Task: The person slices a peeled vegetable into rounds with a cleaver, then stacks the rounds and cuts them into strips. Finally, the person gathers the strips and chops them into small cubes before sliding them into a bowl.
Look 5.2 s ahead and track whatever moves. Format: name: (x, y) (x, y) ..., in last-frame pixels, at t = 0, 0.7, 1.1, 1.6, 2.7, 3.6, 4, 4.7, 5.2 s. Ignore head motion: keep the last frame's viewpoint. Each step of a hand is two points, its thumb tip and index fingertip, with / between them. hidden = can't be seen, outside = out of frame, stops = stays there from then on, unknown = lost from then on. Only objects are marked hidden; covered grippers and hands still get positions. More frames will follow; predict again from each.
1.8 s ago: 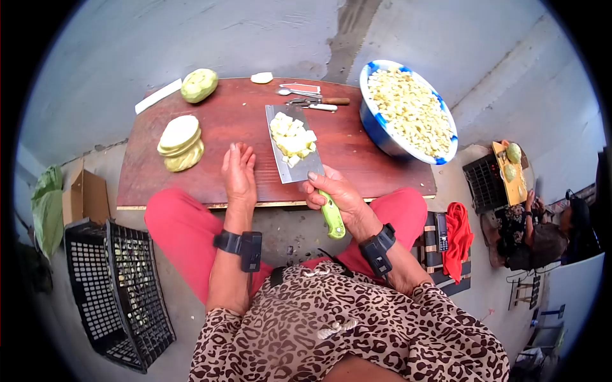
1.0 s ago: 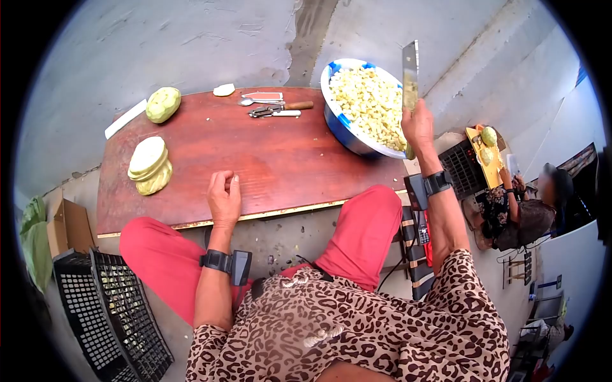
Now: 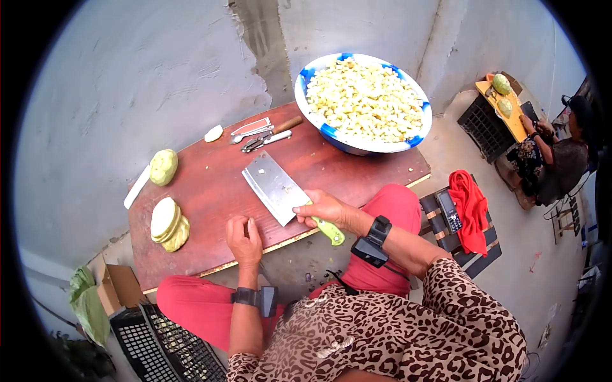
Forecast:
cleaver with green handle: (281, 194) (282, 210) (282, 211) (281, 215) (285, 203) (292, 202) (297, 192) (282, 202) (264, 214)
left hand: (250, 220)/(248, 221) (259, 222)/(255, 223) (259, 221)/(256, 222) (259, 219)/(253, 222) (260, 214)/(256, 218) (255, 215)/(252, 220) (270, 206)/(269, 207) (257, 219)/(253, 225) (250, 226)/(248, 230)
right hand: (293, 211)/(292, 209) (291, 230)/(291, 230) (294, 231)/(293, 230) (293, 233)/(294, 224) (296, 208)/(303, 218) (301, 197)/(306, 219) (309, 191)/(312, 206) (296, 199)/(299, 216) (278, 208)/(281, 220)

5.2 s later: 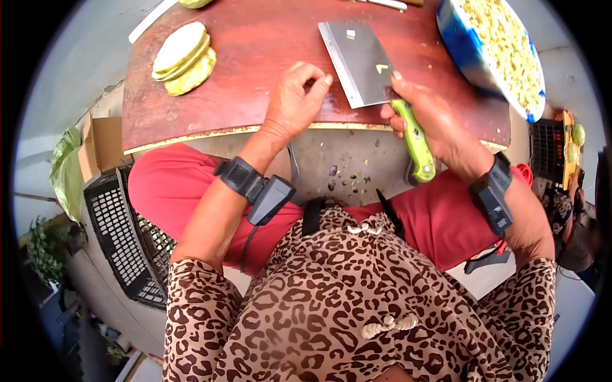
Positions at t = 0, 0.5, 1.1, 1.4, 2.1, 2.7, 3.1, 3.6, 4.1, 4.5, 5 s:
cleaver with green handle: (365, 73) (373, 71) (389, 37) (397, 31) (378, 53) (378, 70) (378, 75) (370, 83) (369, 84) (371, 83) (396, 52)
round vegetable slices: (179, 47) (179, 47) (179, 47) (179, 47) (179, 47) (179, 47) (179, 47) (179, 47) (191, 43) (192, 41) (319, 67)
left hand: (329, 80)/(321, 86) (327, 93)/(319, 92) (337, 92)/(326, 91) (338, 93)/(328, 91) (339, 93)/(329, 88) (234, 65)/(224, 53) (254, 59)/(245, 48) (225, 82)/(218, 75) (208, 59)/(182, 42) (200, 54)/(176, 43) (318, 112)/(305, 51)
right hand: (392, 75)/(384, 93) (397, 74)/(389, 92) (403, 38)/(398, 62) (403, 37)/(398, 52) (381, 78)/(378, 73) (388, 97)/(386, 92) (396, 116)/(395, 107) (391, 123)/(391, 114) (392, 122)/(391, 115) (394, 118)/(391, 111) (412, 86)/(411, 74)

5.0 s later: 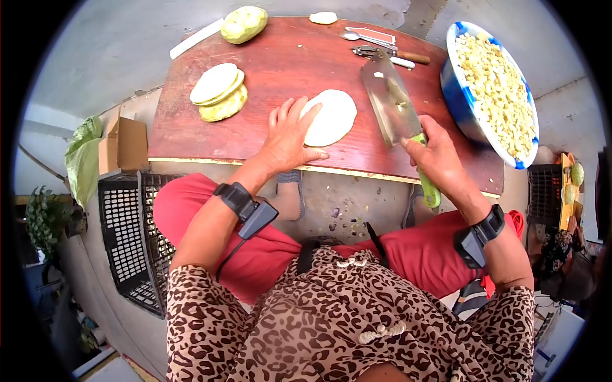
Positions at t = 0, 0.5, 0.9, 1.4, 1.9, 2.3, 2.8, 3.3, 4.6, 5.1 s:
cleaver with green handle: (394, 111) (378, 113) (377, 110) (368, 104) (364, 106) (363, 103) (360, 107) stops
round vegetable slices: (327, 117) (332, 117) (342, 124) (336, 120) (335, 119) (335, 120) stops
left hand: (322, 157)/(317, 101) (334, 150)/(326, 105) (339, 153)/(337, 112) (360, 141)/(362, 117) (359, 139)/(362, 115) (358, 140)/(360, 116) (358, 140)/(359, 116) (357, 143)/(358, 118) (356, 144)/(354, 119) (355, 144)/(351, 120)
right hand: (404, 142)/(405, 130) (396, 153)/(401, 138) (395, 151)/(403, 142) (393, 150)/(400, 143) (392, 149)/(399, 142) (388, 148)/(394, 145) (387, 151)/(396, 144) (389, 149)/(394, 145) (380, 148)/(386, 142) (384, 155)/(393, 147)

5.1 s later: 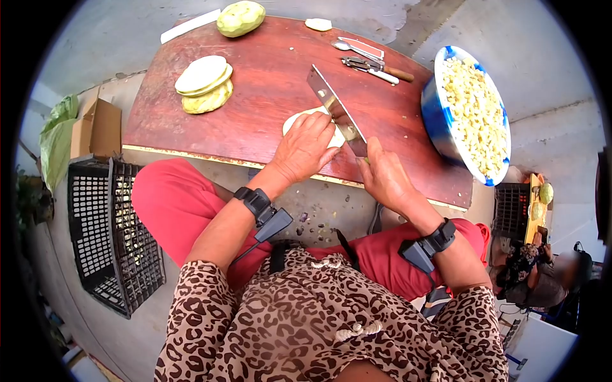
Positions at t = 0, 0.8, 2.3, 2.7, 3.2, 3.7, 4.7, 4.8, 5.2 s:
cleaver with green handle: (340, 114) (334, 110) (335, 126) (332, 123) (332, 115) (331, 127) (329, 132) (328, 130) (321, 120)
left hand: (335, 150)/(334, 126) (333, 153)/(333, 128) (327, 154)/(329, 131) (327, 153)/(328, 133) (324, 150)/(325, 131) (322, 150)/(323, 134) (318, 150)/(320, 135) stops
right hand: (362, 163)/(371, 156) (352, 155)/(362, 149) (354, 175)/(366, 167) (351, 168)/(359, 163) (349, 165)/(358, 156) (352, 174)/(362, 170) (349, 180)/(359, 171) (350, 178)/(360, 171) (340, 166)/(350, 157)

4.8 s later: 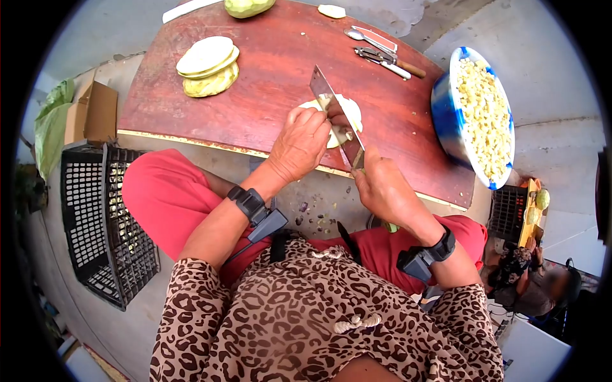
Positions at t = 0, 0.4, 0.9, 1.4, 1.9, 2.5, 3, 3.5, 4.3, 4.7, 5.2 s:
cleaver with green handle: (339, 120) (332, 110) (327, 102) (332, 119) (325, 109) (328, 110) (329, 120) (324, 102) (325, 122) (318, 105) (322, 122)
left hand: (325, 140)/(329, 125) (324, 140)/(329, 124) (319, 143)/(327, 125) (320, 144)/(324, 125) (321, 144)/(324, 127) (317, 145)/(321, 125) (318, 146)/(321, 127) (316, 146)/(320, 127) (312, 145)/(316, 130) stops
right hand: (359, 172)/(369, 165) (349, 159)/(359, 149) (344, 150)/(353, 143) (351, 169)/(360, 160) (344, 158)/(350, 153) (346, 163)/(354, 158) (347, 170)/(355, 165) (337, 150)/(346, 143) (343, 172)/(351, 167) (332, 152)/(341, 143) (339, 174)/(350, 169)

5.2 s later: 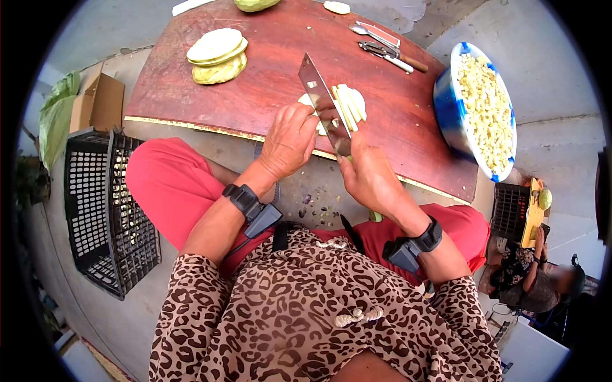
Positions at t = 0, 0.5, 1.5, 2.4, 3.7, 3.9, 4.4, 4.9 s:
cleaver with green handle: (327, 108) (316, 96) (323, 112) (319, 108) (328, 105) (319, 108) (313, 112) (304, 97)
left hand: (313, 134)/(317, 118) (313, 134)/(317, 118) (306, 135)/(313, 118) (305, 133)/(306, 114) stops
right hand: (343, 159)/(354, 154) (334, 146)/(341, 141) (342, 162)/(351, 156) (334, 158)/(344, 151) (338, 152)/(349, 143) (334, 161)/(347, 152) (331, 163)/(341, 155) (323, 143)/(326, 135)

